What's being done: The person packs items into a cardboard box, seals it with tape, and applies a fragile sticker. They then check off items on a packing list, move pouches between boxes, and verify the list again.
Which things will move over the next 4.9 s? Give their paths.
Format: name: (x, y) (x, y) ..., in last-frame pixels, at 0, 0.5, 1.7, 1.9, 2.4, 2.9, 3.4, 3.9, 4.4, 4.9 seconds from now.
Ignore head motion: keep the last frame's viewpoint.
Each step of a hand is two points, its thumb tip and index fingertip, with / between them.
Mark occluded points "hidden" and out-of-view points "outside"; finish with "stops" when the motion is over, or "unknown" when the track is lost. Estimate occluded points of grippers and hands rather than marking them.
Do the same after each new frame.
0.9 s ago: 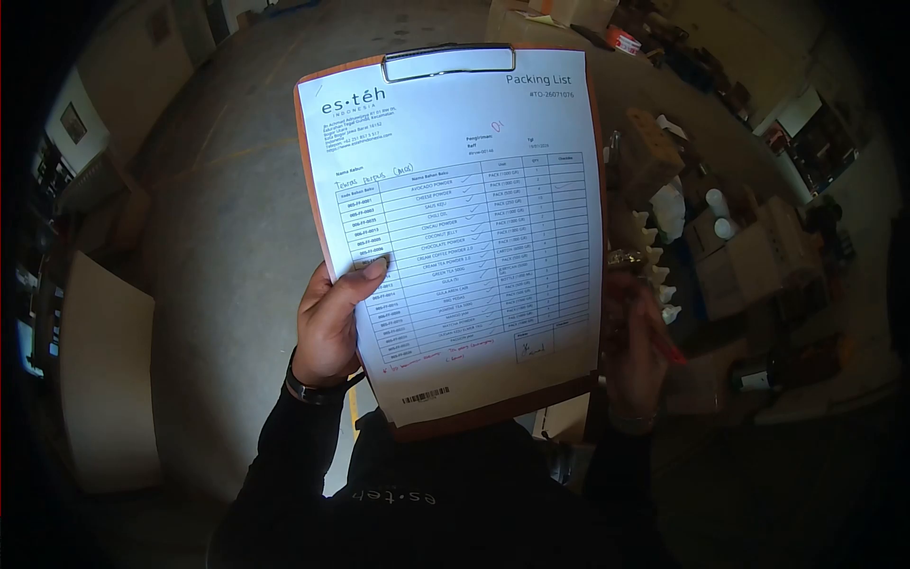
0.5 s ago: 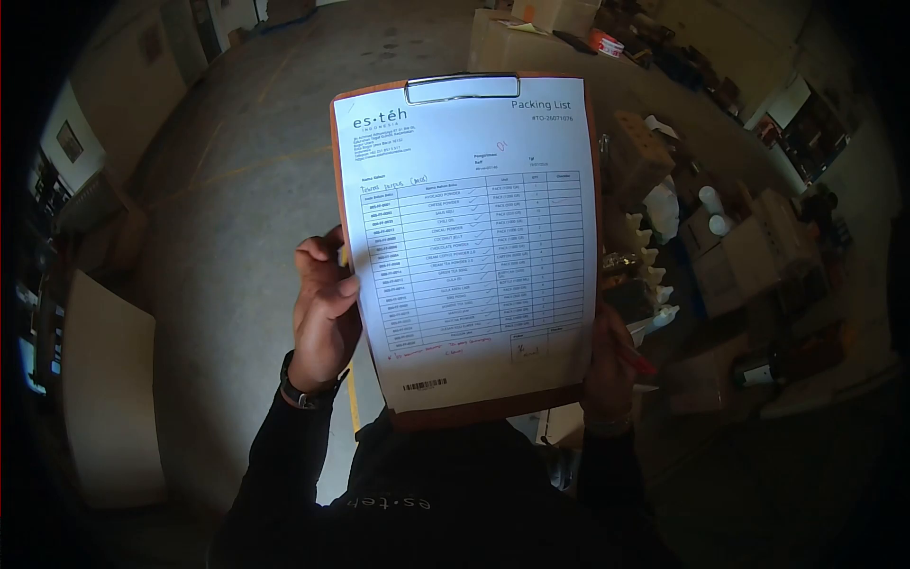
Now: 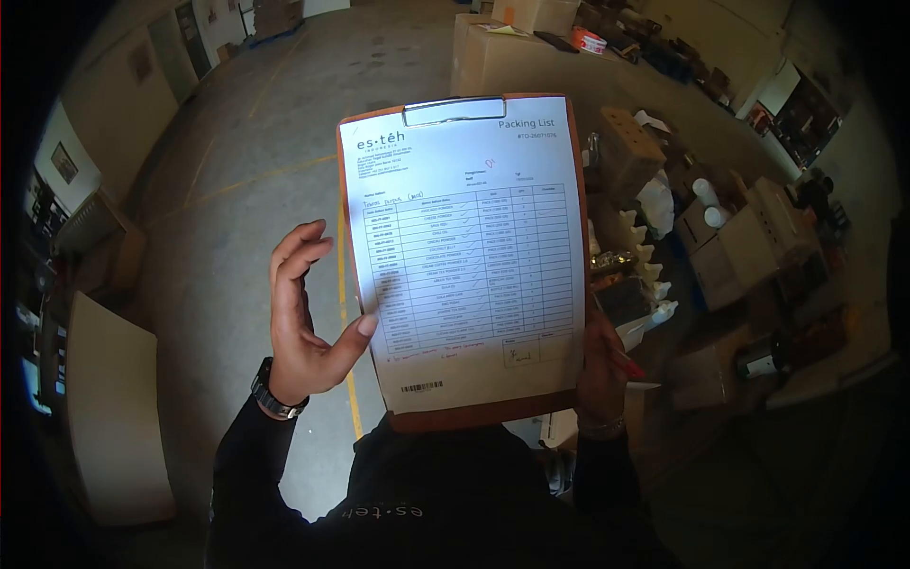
orange clipboard with packing list: (464, 263) (474, 252) (449, 290) (443, 294) (450, 289) (450, 283) (448, 278) (443, 288) stops
red pen: (626, 364) (627, 347) (606, 349) (599, 347) (600, 347) (601, 345) (600, 340) (601, 344) (607, 345) (610, 342)
left hand: (374, 320)/(331, 247) (416, 383)/(448, 347) (344, 201)/(342, 189) (272, 165)/(257, 142) outside/(258, 494) (366, 406)/(282, 121) (419, 412)/(439, 375) (235, 98)/(248, 78) (285, 54)/(297, 61) (283, 54)/(297, 62)
right hand: (595, 323)/(569, 310) (598, 309)/(571, 300) (559, 335)/(554, 316) (551, 334)/(546, 316) (555, 332)/(550, 312) (556, 328)/(551, 310) (565, 322)/(550, 308) (549, 335)/(546, 307) (555, 338)/(554, 308) (559, 338)/(557, 307)

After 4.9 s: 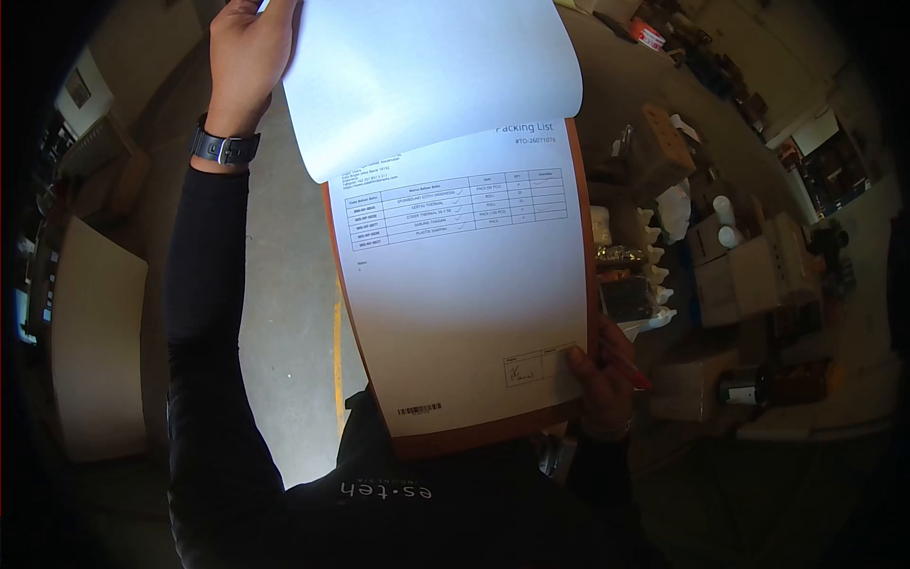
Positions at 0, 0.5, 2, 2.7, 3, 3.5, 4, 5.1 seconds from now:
orange clipboard with packing list: (459, 267) (464, 262) (472, 84) (418, 112) (312, 163) (305, 178) (297, 201) (290, 197)
red pen: (627, 367) (627, 367) hidden (603, 298) (473, 343) (450, 344) (335, 282) (324, 287)
left hand: outside outside (543, 44)/(630, 44) (255, 31)/(254, 28) (227, 91)/(241, 80) (244, 127)/(280, 120) (228, 140)/(264, 135) (224, 137)/(260, 133)
right hand: (574, 351)/(575, 313) (575, 350)/(578, 314) (488, 277)/(509, 250) (523, 248)/(533, 215) (403, 303)/(434, 263) (416, 285)/(425, 261) (332, 288)/(345, 255) (324, 202)/(353, 246)

